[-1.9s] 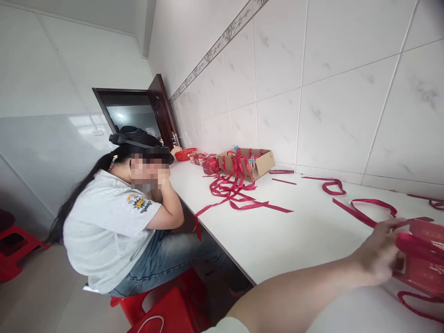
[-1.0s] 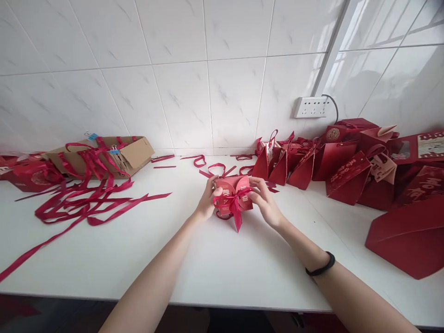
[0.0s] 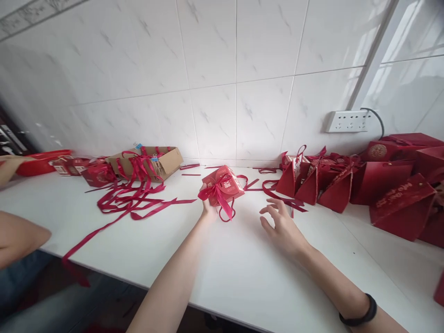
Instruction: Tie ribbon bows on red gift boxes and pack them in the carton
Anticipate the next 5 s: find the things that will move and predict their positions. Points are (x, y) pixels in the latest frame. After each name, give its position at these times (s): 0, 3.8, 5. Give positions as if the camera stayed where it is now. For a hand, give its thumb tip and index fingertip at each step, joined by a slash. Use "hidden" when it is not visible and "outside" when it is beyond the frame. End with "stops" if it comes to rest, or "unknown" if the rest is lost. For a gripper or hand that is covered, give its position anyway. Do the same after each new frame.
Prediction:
red gift box with ribbon bow: (223, 187) (229, 190) (254, 202)
left hand: (205, 182)/(218, 178) (219, 178)/(224, 180) (242, 191)/(242, 188)
right hand: (263, 217)/(261, 216) (266, 208)/(265, 206) (264, 210)/(270, 228)

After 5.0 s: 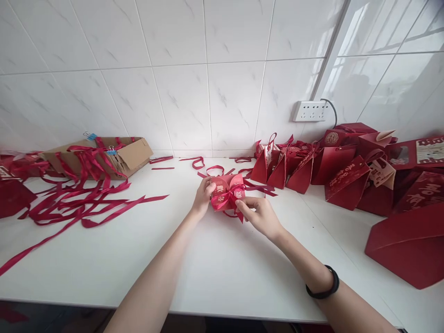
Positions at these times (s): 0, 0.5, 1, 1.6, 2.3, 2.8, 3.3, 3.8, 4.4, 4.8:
red gift box with ribbon bow: (228, 193) (226, 192) (237, 211) (243, 212) (235, 213) (235, 213) (235, 218) (242, 246) (241, 260) (241, 263)
left hand: (216, 183)/(216, 180) (214, 180)/(217, 181) (224, 190)/(221, 193) (241, 202)/(238, 206) (228, 191)/(227, 191) (223, 193)/(213, 204) (219, 204)/(206, 214) (223, 225)/(210, 244) (213, 240)/(211, 242) (229, 224)/(216, 234)
right hand: (236, 201)/(243, 218) (247, 199)/(249, 216) (331, 175)/(328, 189) (247, 191)/(248, 194) (247, 194)/(253, 204) (250, 191)/(259, 206) (255, 203)/(266, 214) (241, 225)/(231, 230) (241, 222)/(233, 221) (238, 220)/(230, 221)

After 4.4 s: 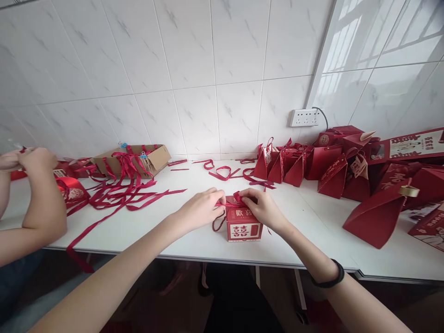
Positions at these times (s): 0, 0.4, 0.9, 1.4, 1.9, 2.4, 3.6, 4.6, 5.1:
left hand: (224, 206)/(223, 209) (235, 194)/(226, 201) (236, 184)/(235, 194) (231, 196)/(232, 199) (240, 194)/(241, 205) (239, 196)/(242, 196) (227, 205)/(228, 212) (233, 207)/(227, 213) (234, 197)/(231, 194)
right hand: (243, 197)/(238, 198) (241, 197)/(235, 198) (241, 199)/(234, 201) (241, 197)/(237, 200) (243, 195)/(240, 201) (246, 195)/(243, 196) (263, 205)/(262, 213) (254, 210)/(261, 218) (253, 208)/(258, 214)

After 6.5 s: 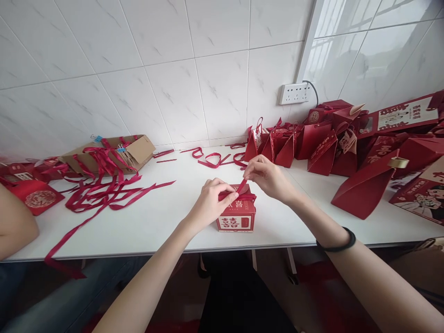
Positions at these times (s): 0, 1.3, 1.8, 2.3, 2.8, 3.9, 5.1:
left hand: (236, 194)/(236, 196) (219, 198)/(210, 209) unknown
right hand: (248, 175)/(246, 180) (253, 191)/(265, 204) (240, 247)/(242, 259) (254, 213)/(247, 198) (224, 196)/(224, 195) (253, 184)/(260, 195) (253, 180)/(256, 190)

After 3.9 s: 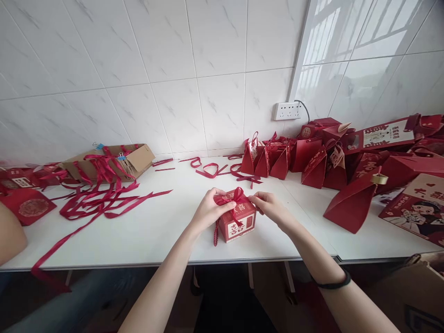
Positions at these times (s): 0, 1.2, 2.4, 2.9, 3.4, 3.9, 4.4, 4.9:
left hand: (236, 202)/(227, 196) (219, 200)/(221, 201) (219, 203)/(216, 203) (217, 205)/(212, 206) (208, 205)/(212, 205) (221, 205)/(220, 202) (230, 209)/(228, 207) (218, 199)/(213, 211)
right hand: (247, 195)/(254, 206) (246, 192)/(250, 201) (228, 204)/(222, 203) (234, 227)/(225, 219) (235, 233)/(225, 219) (233, 244)/(227, 229) (242, 200)/(244, 198) (239, 195)/(245, 206)

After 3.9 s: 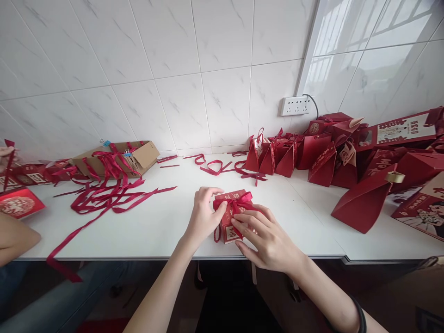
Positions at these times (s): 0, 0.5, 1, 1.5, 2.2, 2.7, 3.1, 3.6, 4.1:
left hand: (225, 201)/(225, 199) (234, 206)/(232, 204) (222, 196)/(217, 208) (221, 208)/(216, 218) (220, 200)/(220, 203) (234, 200)/(231, 201) (219, 194)/(226, 198) (235, 204)/(228, 199) (233, 216)/(222, 215)
right hand: (237, 241)/(231, 226) (246, 197)/(249, 195) (243, 192)/(250, 203) (248, 194)/(254, 204) (232, 203)/(230, 208) (239, 218)/(230, 215) (241, 223)/(227, 220) (243, 224)/(239, 216) (250, 209)/(261, 223)

